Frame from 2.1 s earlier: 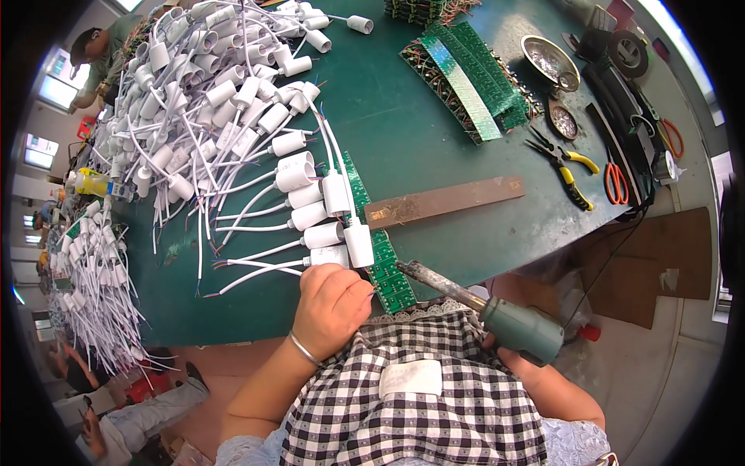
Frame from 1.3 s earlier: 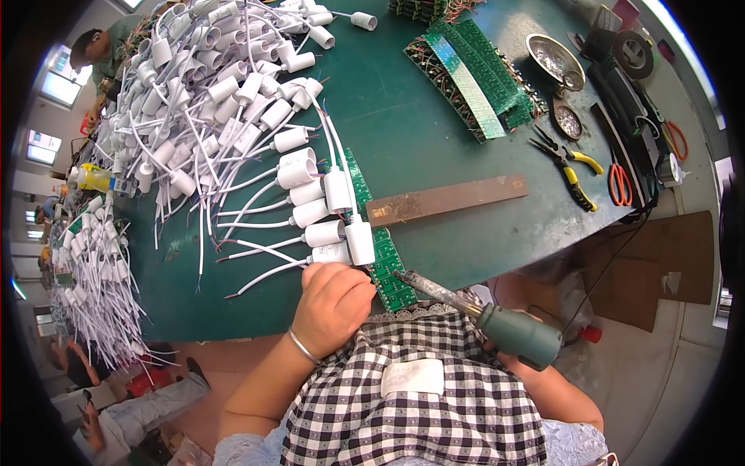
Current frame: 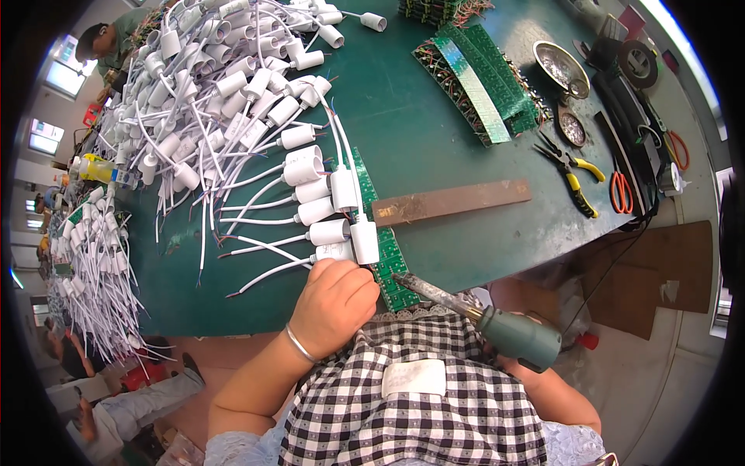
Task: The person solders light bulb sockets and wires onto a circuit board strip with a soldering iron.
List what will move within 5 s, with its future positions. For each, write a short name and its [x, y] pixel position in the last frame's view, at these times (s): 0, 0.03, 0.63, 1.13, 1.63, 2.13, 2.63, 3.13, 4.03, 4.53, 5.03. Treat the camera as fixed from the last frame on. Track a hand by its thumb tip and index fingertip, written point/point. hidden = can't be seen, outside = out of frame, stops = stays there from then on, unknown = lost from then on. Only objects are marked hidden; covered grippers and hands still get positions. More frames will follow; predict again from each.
green soldering gun: [503, 330] [503, 330] [543, 292] [562, 275] [574, 236] [543, 301] [534, 329] [552, 301] [632, 263] [627, 257] [627, 265]
stack of green circuit boards: [442, 10] [442, 10] [442, 10] [442, 10] [442, 10] [442, 10] [442, 10] [442, 10] outside outside [389, 4]
white bulb socket with wire: hidden hidden hidden hidden [273, 53] [338, 321] [357, 313] [364, 310] hidden hidden hidden
left hand: [370, 300]/[373, 290] [371, 299]/[374, 290] [377, 296]/[377, 287] [332, 155]/[320, 139] [279, 55]/[268, 50] [350, 312]/[348, 303] [367, 303]/[362, 299] [380, 311]/[370, 288] outside outside outside/[369, 17]
right hand: [491, 355]/[486, 330] [491, 355]/[486, 330] [511, 331]/[503, 291] [537, 314]/[528, 263] [554, 275]/[547, 230] [519, 338]/[515, 290] [511, 364]/[505, 320] [534, 335]/[530, 293] [619, 287]/[606, 260] [613, 278]/[598, 252] [613, 286]/[598, 256]

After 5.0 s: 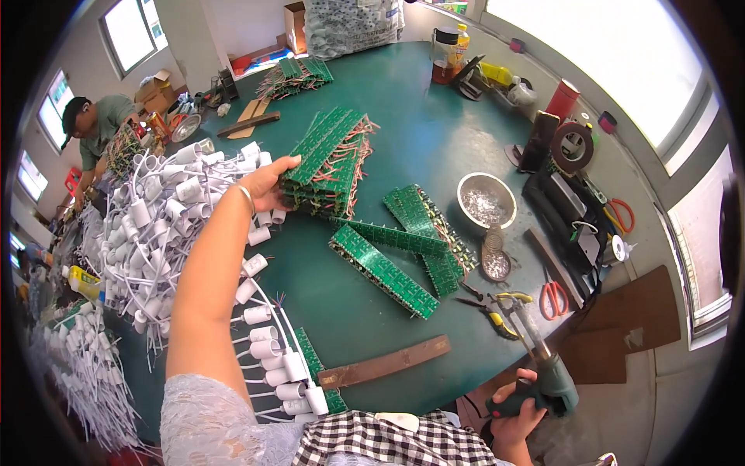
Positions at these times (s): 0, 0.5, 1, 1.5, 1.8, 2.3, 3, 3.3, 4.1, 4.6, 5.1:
green soldering gun: [552, 375] [542, 384] [507, 399] [472, 423] [472, 427] [467, 431] [459, 446] [452, 449] [463, 447] stops
stack of green circuit boards: [327, 163] [335, 199] stops
white bulb socket with wire: hidden hidden [315, 434] [326, 430] [330, 433] [326, 447] [327, 438] [332, 439] [332, 438] [328, 437] [325, 436]
left hand: [301, 158]/[311, 173] [325, 211]/[318, 210] [271, 316]/[273, 289] [331, 442]/[324, 431] [333, 438]/[330, 430] [336, 446]/[331, 437] [336, 433]/[335, 432] [338, 433]/[335, 432] [339, 432]/[336, 431] [337, 436]/[331, 430] [339, 446]/[337, 442]
right hand: [534, 399]/[525, 372] [525, 412]/[511, 379] [488, 431]/[472, 397] [455, 454]/[446, 417] [455, 455]/[445, 423] [452, 459]/[445, 426] outside/[443, 442] outside/[443, 442] [448, 465]/[443, 444] stops

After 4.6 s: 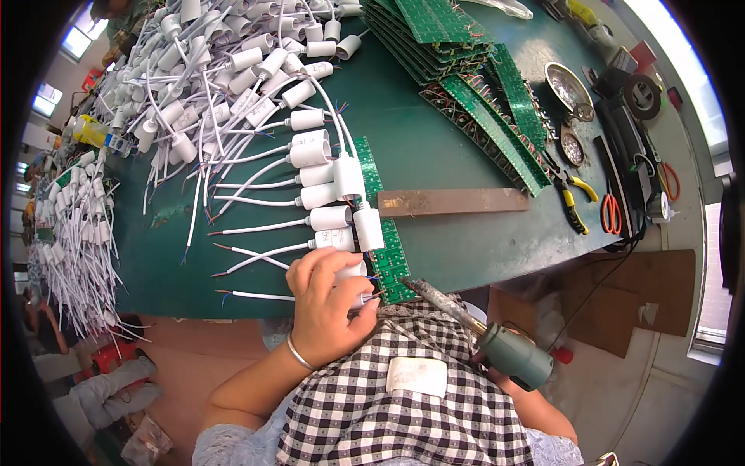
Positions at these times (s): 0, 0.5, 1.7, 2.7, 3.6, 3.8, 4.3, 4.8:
green soldering gun: [502, 347] [506, 344] [485, 349] [523, 200] [552, 205] [554, 206] [561, 214] [563, 215]
green circuit board strip: [387, 227] [387, 227] [387, 227] [387, 227] [382, 217] [377, 216] [148, 317] [30, 229]
white bulb socket with wire: [356, 303] [352, 303] [354, 305] hidden [347, 299] [347, 299] [300, 321] hidden
left hand: [369, 303]/[365, 291] [368, 318]/[367, 312] [368, 302]/[368, 300] [372, 298]/[369, 295] [381, 144]/[371, 115] [361, 169]/[350, 147] [76, 314]/[87, 280] unknown
right hand: [480, 372]/[481, 341] [483, 365]/[481, 343] [473, 372]/[478, 341] [522, 238]/[492, 186] [534, 233]/[531, 189] [538, 234]/[530, 189] [551, 237]/[535, 191] [555, 230]/[543, 189]

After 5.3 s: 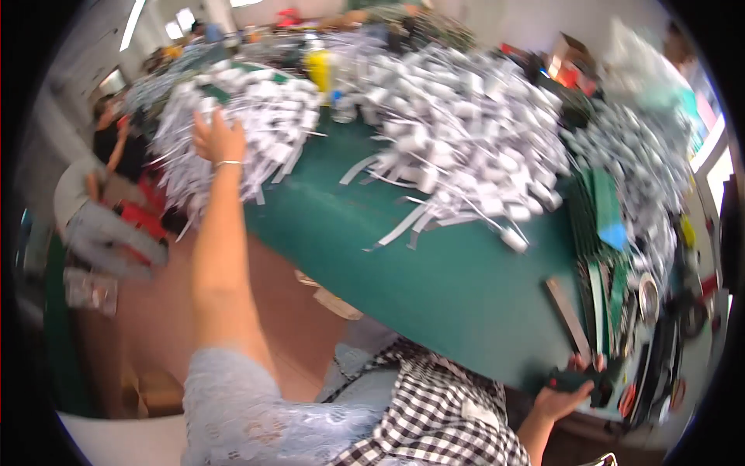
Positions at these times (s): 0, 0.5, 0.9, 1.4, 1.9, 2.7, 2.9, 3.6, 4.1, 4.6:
green soldering gun: [601, 382] [619, 411] [611, 421] [613, 415] [616, 414] [615, 407] [615, 399] [612, 400] [610, 392] [611, 382]
rusty flat metal bar: [568, 317] [568, 317] [568, 317] [568, 317] [568, 317] [568, 317] [568, 317] [569, 322] [557, 352] [559, 344]
green circuit board strip: [597, 305] [597, 305] [588, 313] [589, 307] [585, 308] [542, 318] [504, 332] [491, 342] stops
left hand: [234, 122]/[220, 106] [571, 299]/[588, 297] [582, 300]/[587, 303] [580, 312]/[592, 312] [582, 309]/[591, 306] [538, 323]/[548, 316] [507, 337]/[521, 340] [548, 305]/[565, 295] [516, 358]/[540, 345] [515, 349]/[540, 323]
right hand: [595, 385]/[600, 355] [603, 413]/[615, 393] [597, 424]/[605, 402] [597, 419]/[606, 396] [601, 417]/[607, 396] [599, 412]/[608, 392] [598, 406]/[606, 384] [598, 408]/[603, 385] [595, 401]/[597, 380] [599, 393]/[592, 369]

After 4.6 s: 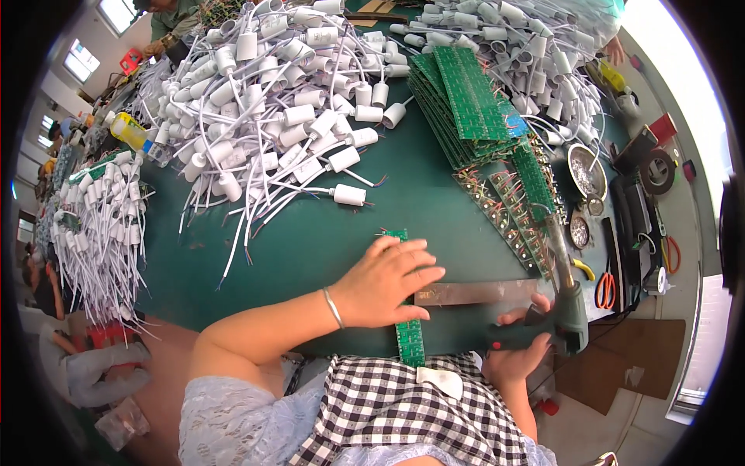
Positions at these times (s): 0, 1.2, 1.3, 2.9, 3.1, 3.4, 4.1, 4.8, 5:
green soldering gun: [569, 312] [498, 309] [498, 311] [478, 317] [477, 317] [471, 313] [481, 308] [503, 295] [510, 294]
white bulb socket with wire: [349, 195] [363, 233] stops
left hand: [421, 313]/[438, 274] [372, 241]/[368, 237] stops
right hand: [552, 336]/[540, 296] [481, 339]/[483, 306] [481, 339]/[484, 307] [452, 345]/[459, 323] [452, 345]/[458, 323] [448, 343]/[455, 321] [459, 334]/[464, 312] [479, 322]/[483, 297] [485, 325]/[494, 292]

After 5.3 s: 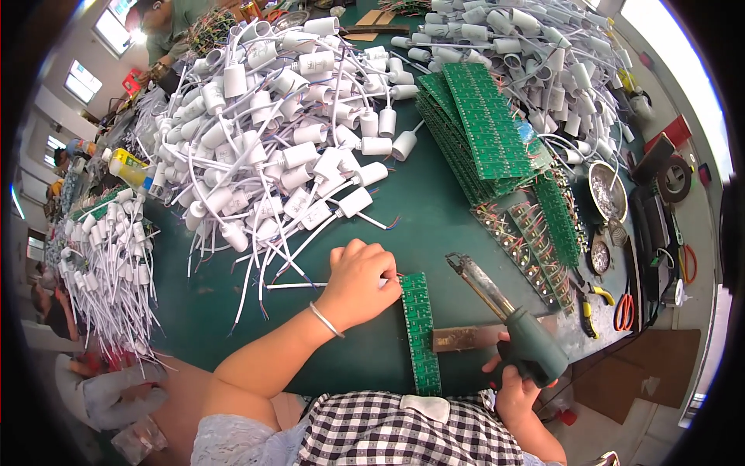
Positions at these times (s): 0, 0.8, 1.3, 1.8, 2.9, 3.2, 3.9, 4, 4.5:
green soldering gun: [530, 337] [526, 341] [507, 357] [494, 371] [495, 365] [490, 362] [525, 350] [532, 347] [545, 349]
white bulb socket with wire: [354, 202] [388, 314] [376, 305] [382, 298] [383, 299] [383, 299] [383, 297] [383, 297] [373, 300]
left hand: [390, 284]/[384, 283] [394, 329]/[402, 302] [386, 303]/[383, 301] [386, 299]/[384, 298] [387, 301]/[385, 300] [387, 301]/[385, 300] [387, 300]/[384, 299] [389, 299]/[385, 299] [400, 201]/[387, 177]
right hand: [504, 369]/[514, 334] [503, 376]/[515, 336] [487, 388]/[491, 354] [469, 392]/[479, 367] [470, 392]/[476, 372] [468, 391]/[472, 372] [500, 385]/[504, 348] [508, 380]/[514, 343] [522, 380]/[528, 347]

